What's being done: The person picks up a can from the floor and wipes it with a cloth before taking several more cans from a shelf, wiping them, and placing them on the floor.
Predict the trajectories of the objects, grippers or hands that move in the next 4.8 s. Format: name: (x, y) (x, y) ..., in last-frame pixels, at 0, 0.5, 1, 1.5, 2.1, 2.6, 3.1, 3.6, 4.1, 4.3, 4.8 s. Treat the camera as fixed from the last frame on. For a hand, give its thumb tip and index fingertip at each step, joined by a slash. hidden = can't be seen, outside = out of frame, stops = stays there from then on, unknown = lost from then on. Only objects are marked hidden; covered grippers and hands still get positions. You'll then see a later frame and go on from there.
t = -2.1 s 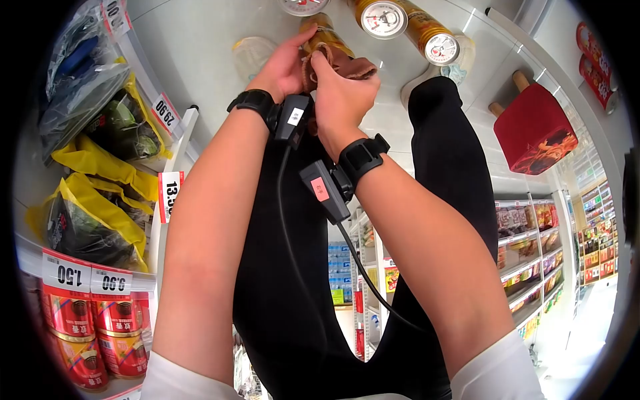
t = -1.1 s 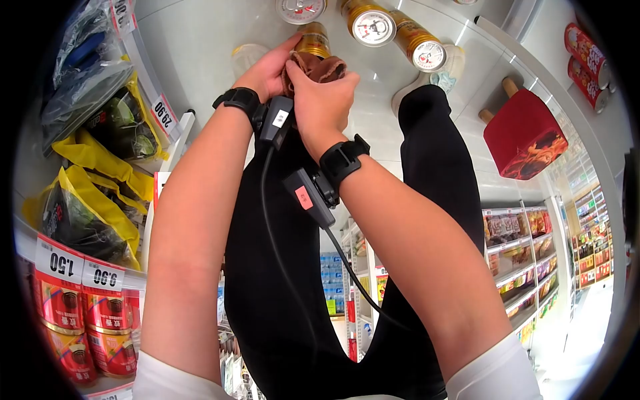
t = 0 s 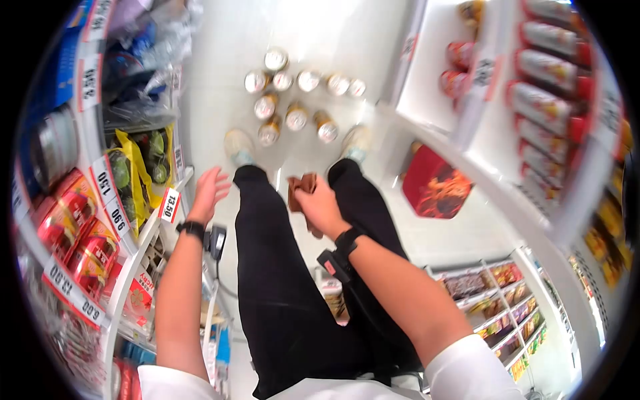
brown cloth: (303, 190) (368, 347) hidden hidden (541, 368) (546, 356) (552, 349) (555, 350) (546, 359) (545, 365) (555, 390)
left hand: (216, 165)/(221, 166) outside/(253, 377) outside unknown
right hand: (298, 184)/(305, 183) (363, 353)/(371, 333) unknown

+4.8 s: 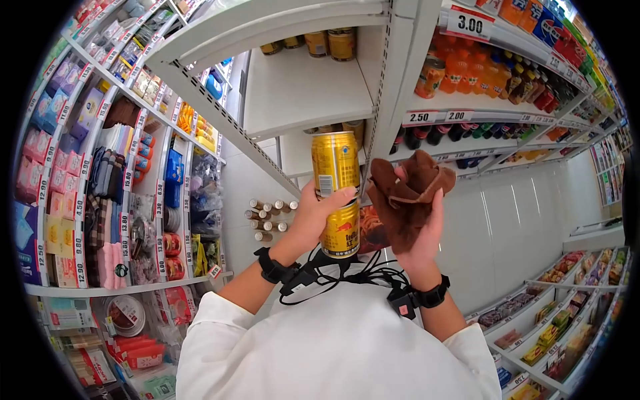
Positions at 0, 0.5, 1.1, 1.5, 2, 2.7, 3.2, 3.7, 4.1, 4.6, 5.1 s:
brown cloth: (408, 195) (430, 200) (408, 226) (408, 255) (456, 233) (408, 252) (409, 254) (402, 251) (409, 268) (406, 238) (411, 229)
gold drink can: (337, 194) (382, 219) (363, 232) (353, 239) (363, 243) (355, 265) (355, 253) (350, 257) (348, 261) (360, 267) (359, 260)
left hand: (350, 189)/(348, 177) (385, 248)/(381, 192) (374, 253)/(374, 201) (361, 254)/(357, 209) (365, 263)/(361, 211) (352, 293)/(375, 242) (351, 284)/(369, 237) (339, 288)/(357, 241) (337, 290)/(354, 245) (345, 291)/(363, 250) (349, 286)/(369, 242)
right hand: (440, 186)/(408, 164) (433, 230)/(417, 202) (388, 255)/(402, 233) (396, 279)/(408, 264) (439, 252)/(447, 235) (419, 287)/(415, 248) (419, 256)/(416, 247) (406, 267)/(407, 258) (405, 267)/(402, 263) (423, 267)/(428, 265) (436, 275)/(436, 269)

